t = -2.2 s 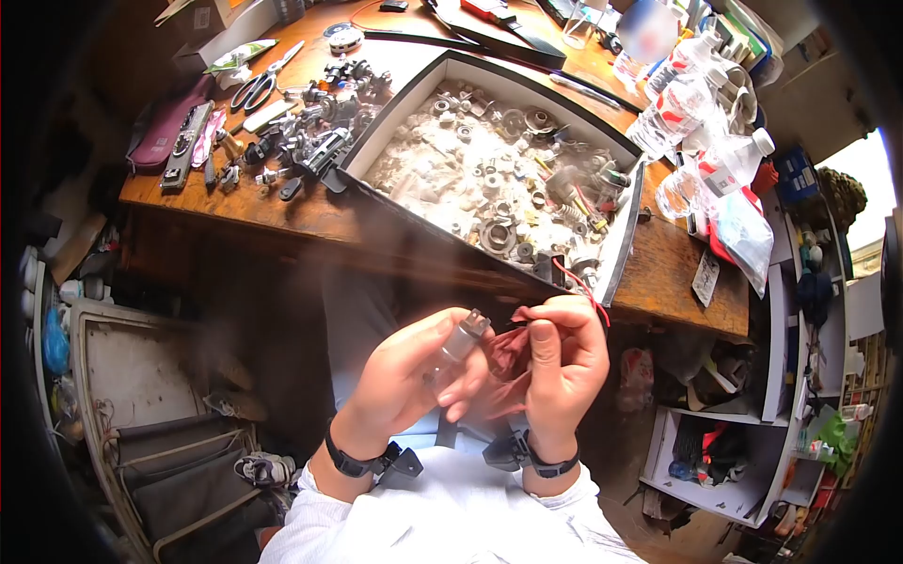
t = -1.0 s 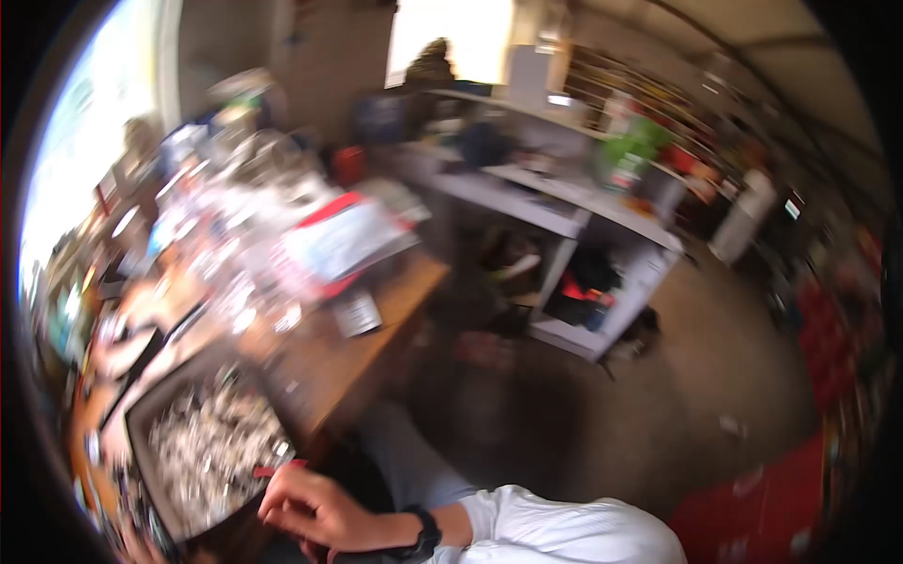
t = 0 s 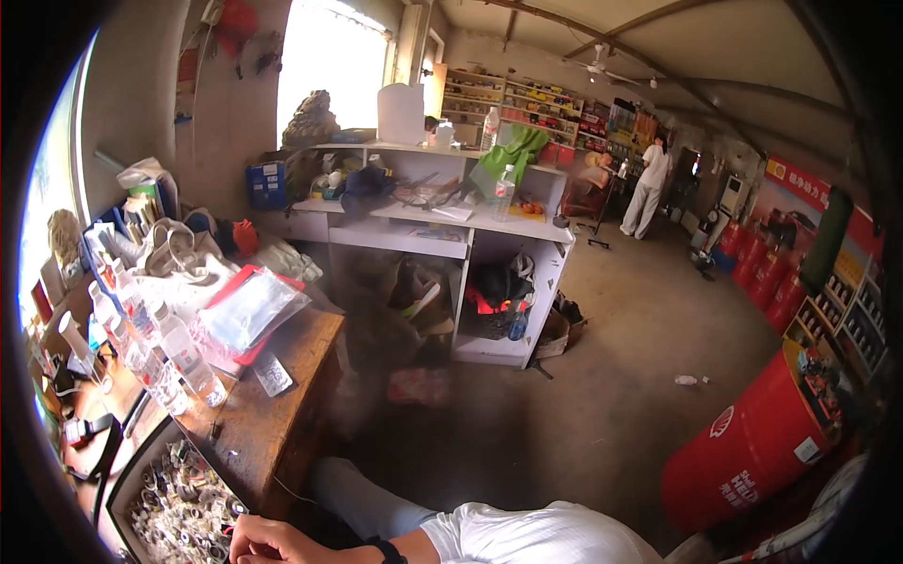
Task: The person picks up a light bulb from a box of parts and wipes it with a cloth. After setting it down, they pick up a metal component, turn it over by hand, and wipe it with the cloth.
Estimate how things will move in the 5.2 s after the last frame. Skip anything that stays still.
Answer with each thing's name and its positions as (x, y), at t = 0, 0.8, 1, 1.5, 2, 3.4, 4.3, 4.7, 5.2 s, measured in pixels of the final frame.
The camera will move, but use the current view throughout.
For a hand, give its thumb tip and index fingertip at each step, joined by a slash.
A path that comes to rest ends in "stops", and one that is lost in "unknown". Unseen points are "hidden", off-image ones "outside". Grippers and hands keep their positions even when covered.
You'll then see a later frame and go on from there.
dark red cloth: hidden (250, 558) (256, 552) (270, 523) (264, 505) outside outside outside (240, 542)
left hand: outside/(190, 559) outside/(175, 548) (185, 540)/(170, 519) (157, 514)/(144, 488) (149, 506)/(140, 482) outside outside/(199, 563) outside/(206, 562) outside/(220, 554)
right hand: (240, 562)/(241, 557) (231, 528)/(233, 527) (238, 521)/(239, 518) (253, 492)/(253, 492) (248, 470)/(248, 472) outside/(202, 560) (224, 559)/(218, 550) (233, 558)/(221, 554) (232, 551)/(226, 533)

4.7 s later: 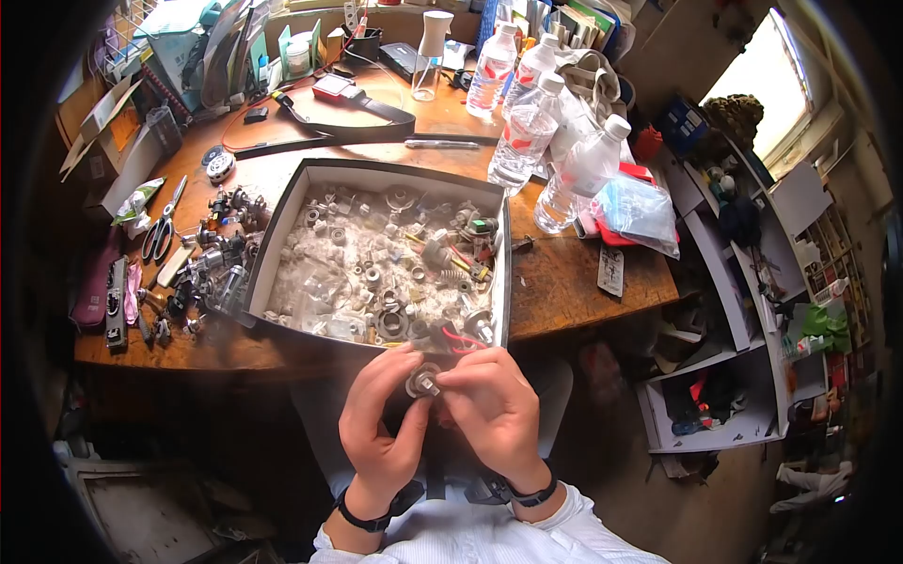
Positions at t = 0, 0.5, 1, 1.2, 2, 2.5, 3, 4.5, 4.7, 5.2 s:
dark red cloth: (444, 415) (491, 391) (451, 430) (447, 432) (426, 441) (434, 440) (436, 438) (430, 441) (421, 454) (428, 442)
small bulb with round metal flange: (425, 382) (447, 400) (428, 401) (425, 402) (412, 411) (422, 412) (420, 408) (420, 410) (398, 431) (410, 439)
left hand: (427, 397)/(413, 361) (438, 413)/(448, 376) (413, 410)/(423, 375) (408, 408)/(421, 380) (389, 412)/(419, 388) (417, 437)/(405, 391) (416, 426)/(407, 391) (390, 403)/(409, 394) (363, 416)/(397, 417) (375, 391)/(407, 435)
right hand: (451, 389)/(447, 375) (463, 385)/(486, 367) (449, 397)/(462, 382) (446, 401)/(451, 387) (423, 405)/(441, 392) (432, 392)/(439, 383) (439, 404)/(441, 395) (426, 400)/(430, 386) (415, 414)/(425, 398) (416, 419)/(429, 406)

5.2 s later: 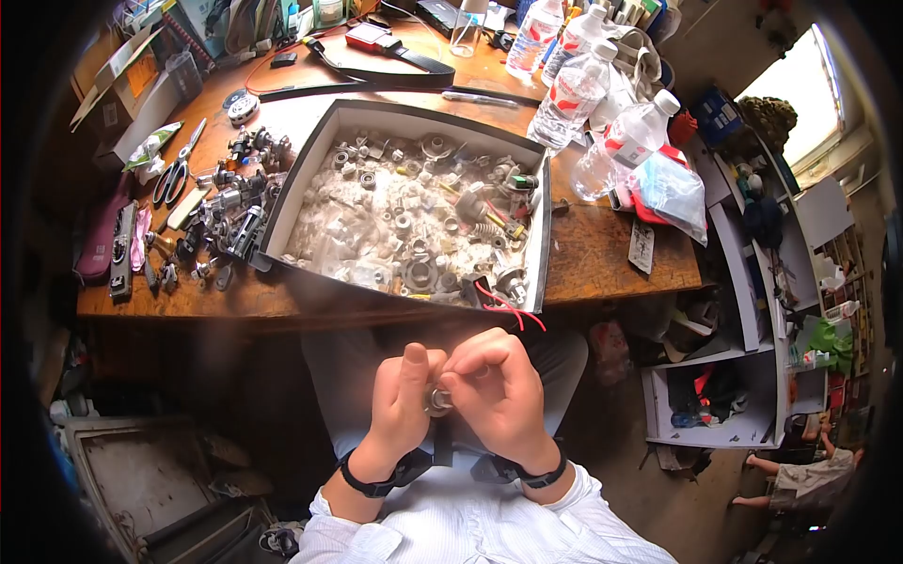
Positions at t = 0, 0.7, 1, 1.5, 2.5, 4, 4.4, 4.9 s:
dark red cloth: (457, 405) (472, 385) (436, 444) (447, 443) (456, 419) (442, 362) (485, 391) (498, 393)
small bulb with round metal flange: (437, 400) (424, 405) (413, 415) (415, 412) (429, 387) (343, 374) (436, 412) (456, 411)
left hand: (405, 344)/(431, 395) (380, 365)/(432, 408) (351, 393)/(412, 412) (351, 395)/(419, 406) (389, 380)/(432, 374) (296, 375)/(359, 365) (427, 409)/(447, 399) (456, 410)/(464, 398)
right hand: (446, 378)/(462, 365) (470, 383)/(485, 355) (430, 404)/(447, 397) (431, 400)/(446, 392) (452, 376)/(470, 367) (557, 334)/(554, 325) (539, 344)/(533, 336) (536, 343)/(529, 334)

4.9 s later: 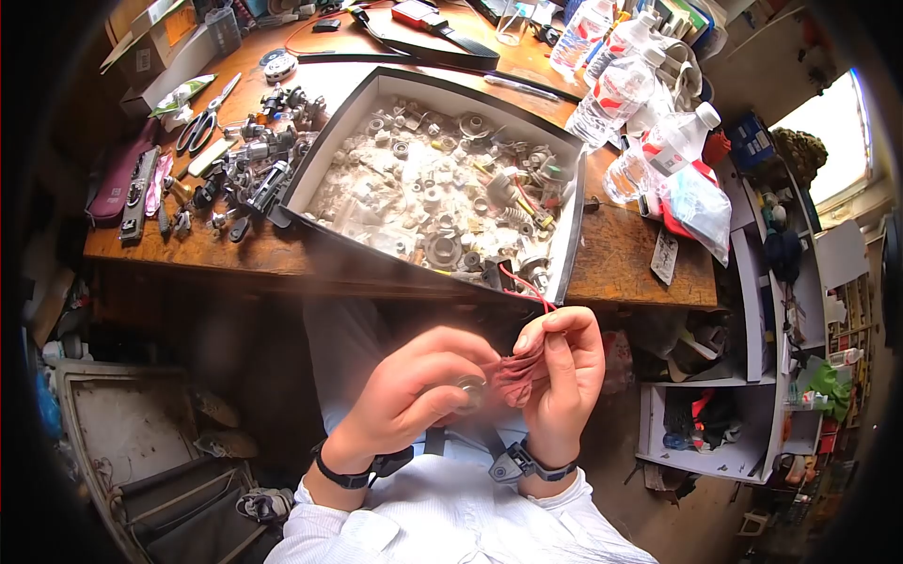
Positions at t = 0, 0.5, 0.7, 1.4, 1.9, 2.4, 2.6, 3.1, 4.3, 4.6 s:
dark red cloth: (514, 379) (488, 372) (470, 380) (491, 371) (493, 375) (500, 364) (501, 362) (493, 362) (467, 394) (472, 390)
small bulb with round metal flange: (467, 393) (446, 379) (426, 365) (441, 364) (443, 347) (459, 351) (463, 353) (440, 344) (459, 349) (448, 351)
left hand: (468, 392)/(477, 380) (428, 377)/(459, 373) (393, 359)/(455, 368) (453, 389)/(437, 336) (453, 380)/(441, 322) (460, 375)/(448, 327) (461, 376)/(450, 329) (429, 366)/(438, 310) (455, 373)/(453, 331) (444, 372)/(442, 324)
right hand: (560, 331)/(553, 321) (457, 385)/(484, 335) (469, 360)/(483, 335) (460, 362)/(480, 347) (460, 359)/(481, 350) (469, 358)/(494, 354) (472, 355)/(497, 349) (485, 349)/(506, 334) (461, 370)/(477, 356) (467, 368)/(469, 349)

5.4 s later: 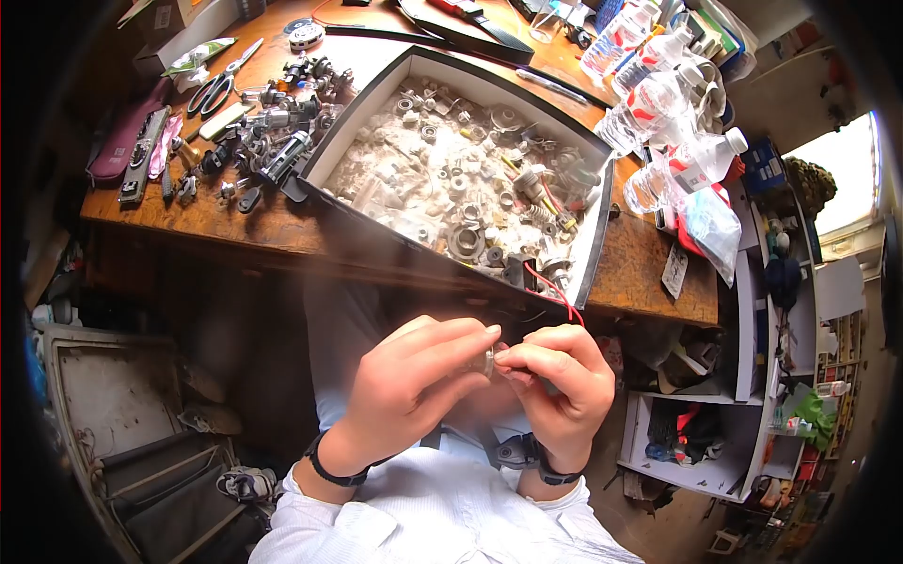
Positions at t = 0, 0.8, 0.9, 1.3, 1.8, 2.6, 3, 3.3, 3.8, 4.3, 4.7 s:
dark red cloth: (494, 396) (498, 395) (500, 395) (501, 400) (494, 404) (503, 413) (505, 401) (500, 402) (500, 403) (505, 413) (498, 407)
small bulb with round metal flange: (488, 362) (484, 362) (486, 364) (486, 369) (484, 371) (502, 375) (489, 367) (491, 367) (486, 370) (488, 380) (489, 386)
left hand: (481, 380)/(490, 328) (483, 385)/(491, 334) (482, 385)/(492, 337) (484, 396)/(495, 344) (480, 395)/(495, 347) (484, 393)/(504, 346) (471, 379)/(496, 340) (481, 385)/(501, 336) (486, 394)/(493, 343) (473, 404)/(493, 354) (468, 410)/(493, 359)
right hand: (501, 370)/(508, 352) (507, 371)/(518, 358) (506, 374)/(516, 362) (506, 378)/(516, 366) (498, 389)/(507, 373) (537, 378)/(547, 370) (542, 372)/(555, 365) (517, 376)/(527, 368) (507, 384)/(506, 374) (555, 400)/(557, 391) (514, 407)/(521, 394)

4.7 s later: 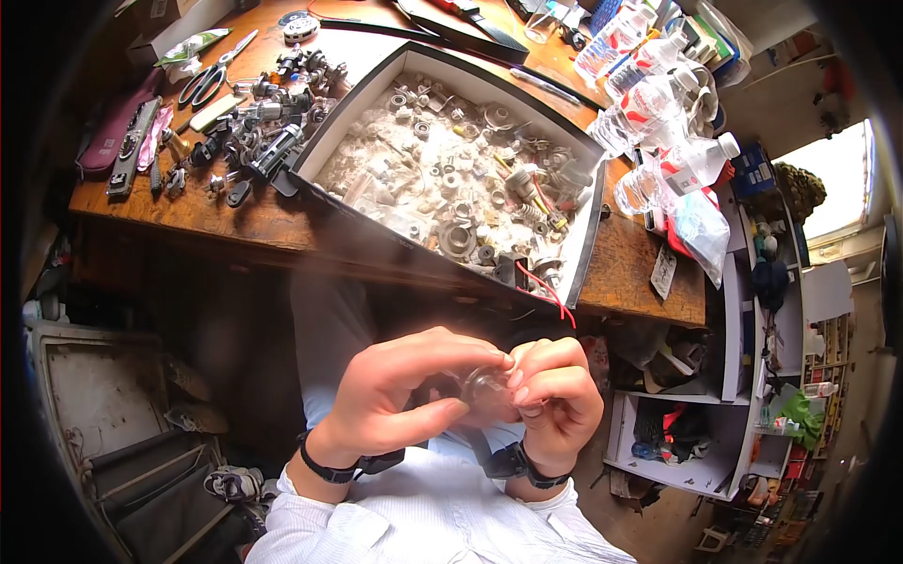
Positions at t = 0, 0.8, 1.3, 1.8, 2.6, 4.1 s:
dark red cloth: (494, 406) (494, 406) (481, 405) (487, 412) (463, 464) (480, 427)
small bulb with round metal flange: (484, 385) (480, 364) (474, 367) (454, 393) (453, 409) (463, 412)
left hand: (463, 409)/(487, 358) (479, 392)/(478, 335) (466, 391)/(491, 346) (442, 403)/(477, 366) (441, 430)/(461, 361) (436, 400)/(456, 371)
right hand: (510, 406)/(517, 393) (482, 374)/(506, 368) (480, 387)/(497, 358) (492, 407)/(508, 388) (490, 429)/(486, 418) (482, 390)/(492, 384)

